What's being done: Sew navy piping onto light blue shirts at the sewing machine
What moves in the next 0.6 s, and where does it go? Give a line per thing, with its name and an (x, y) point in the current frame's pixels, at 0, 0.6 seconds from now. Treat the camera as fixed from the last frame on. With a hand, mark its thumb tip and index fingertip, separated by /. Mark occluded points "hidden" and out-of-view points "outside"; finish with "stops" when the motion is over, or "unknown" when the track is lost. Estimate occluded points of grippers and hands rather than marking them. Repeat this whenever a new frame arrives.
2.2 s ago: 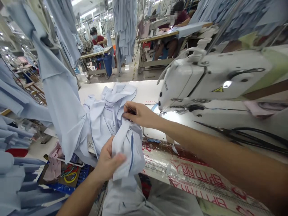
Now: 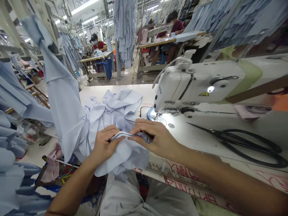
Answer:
dark metal thread snips: (147, 138) (152, 167)
left hand: (124, 135)/(125, 138) (127, 145)/(123, 143)
right hand: (129, 137)/(132, 137) (135, 143)/(138, 149)

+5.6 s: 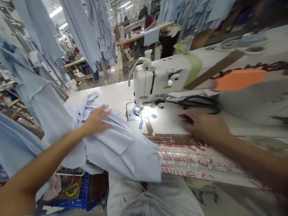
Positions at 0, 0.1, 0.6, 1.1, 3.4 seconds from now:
light blue shirt: (110, 141) (110, 139) (111, 134) (102, 128) (106, 127)
dark metal thread snips: (187, 119) (181, 126) (157, 128) (169, 132) (149, 160)
left hand: (108, 120)/(107, 107) (111, 131)/(111, 121) (138, 132)/(135, 126) (116, 155)/(115, 157) (128, 154)/(129, 148)
right hand: (183, 120)/(182, 119) (180, 126)/(172, 122) (151, 127)/(147, 124) (167, 131)/(157, 127) (149, 162)/(137, 156)

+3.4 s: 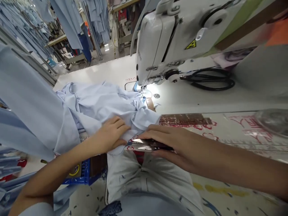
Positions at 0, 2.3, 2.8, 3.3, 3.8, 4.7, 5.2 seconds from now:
light blue shirt: (101, 111) (104, 112) (103, 112) (104, 112) (104, 122) (101, 118) (102, 116)
dark metal thread snips: (152, 144) (134, 147) (133, 148) (141, 158) (162, 156) (164, 116) (154, 105)
left hand: (127, 138)/(128, 132) (120, 154)/(126, 151) (119, 153)/(125, 150) (119, 164)/(124, 159) (126, 102)/(127, 101) (134, 95)/(133, 96) (138, 100)/(136, 104)
right hand: (152, 146)/(138, 140) (150, 148)/(135, 146) (147, 148)/(133, 146) (144, 150)/(134, 148) (166, 139)/(144, 134) (168, 117)/(163, 114) (157, 106)/(150, 105)

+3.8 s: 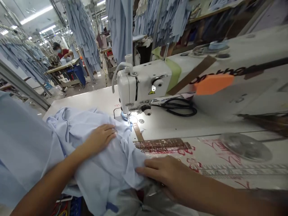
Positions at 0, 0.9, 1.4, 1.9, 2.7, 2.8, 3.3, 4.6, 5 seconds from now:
light blue shirt: (94, 150) (92, 146) (93, 144) (96, 139) stops
dark metal thread snips: (154, 190) (150, 143) (141, 130) (141, 134) (144, 135) (142, 135) (142, 136) (141, 131) (140, 132)
left hand: (116, 128)/(116, 127) (122, 122)/(121, 122) (126, 126)/(124, 130) (130, 130)/(130, 132) (125, 130)/(128, 131) (125, 130)/(128, 132) (126, 130)/(128, 132) (122, 120)/(122, 121) (120, 119)/(120, 120)
right hand: (156, 168)/(134, 162) (154, 144)/(149, 140) (143, 132)/(137, 130) (147, 135)/(140, 135) (144, 136)/(140, 138) (144, 136)/(140, 134) (143, 137)/(142, 137) (140, 132)/(140, 132) (140, 133)/(140, 134)

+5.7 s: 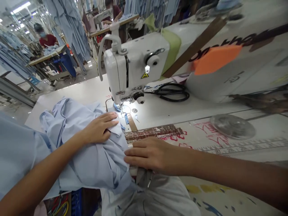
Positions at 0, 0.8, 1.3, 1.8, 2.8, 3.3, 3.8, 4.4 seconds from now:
light blue shirt: (86, 144) (88, 144) (87, 165) (94, 147) (97, 146) (96, 146) (95, 147) (94, 147)
dark metal thread snips: (144, 177) (136, 128) (125, 168) (132, 155) (139, 141) (136, 136) (137, 132) (137, 131)
curved navy piping scrap: (116, 108) (69, 95) (67, 93) stops
left hand: (109, 127)/(121, 124) (112, 105)/(111, 108) (106, 117)/(96, 116) (119, 137)/(127, 131) (124, 115)/(126, 123) (121, 126)/(126, 125) (122, 119)/(126, 123) (120, 132)/(127, 125)
right hand: (134, 159)/(127, 159) (124, 136)/(122, 132) (102, 203)/(118, 200) (151, 117)/(140, 117) (137, 130)/(130, 128) (139, 128)/(130, 128) (134, 127)/(129, 126) (141, 124)/(127, 121)

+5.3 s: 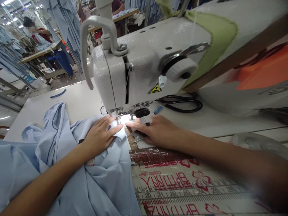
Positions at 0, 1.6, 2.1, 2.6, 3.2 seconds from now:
light blue shirt: (81, 165) outside stops

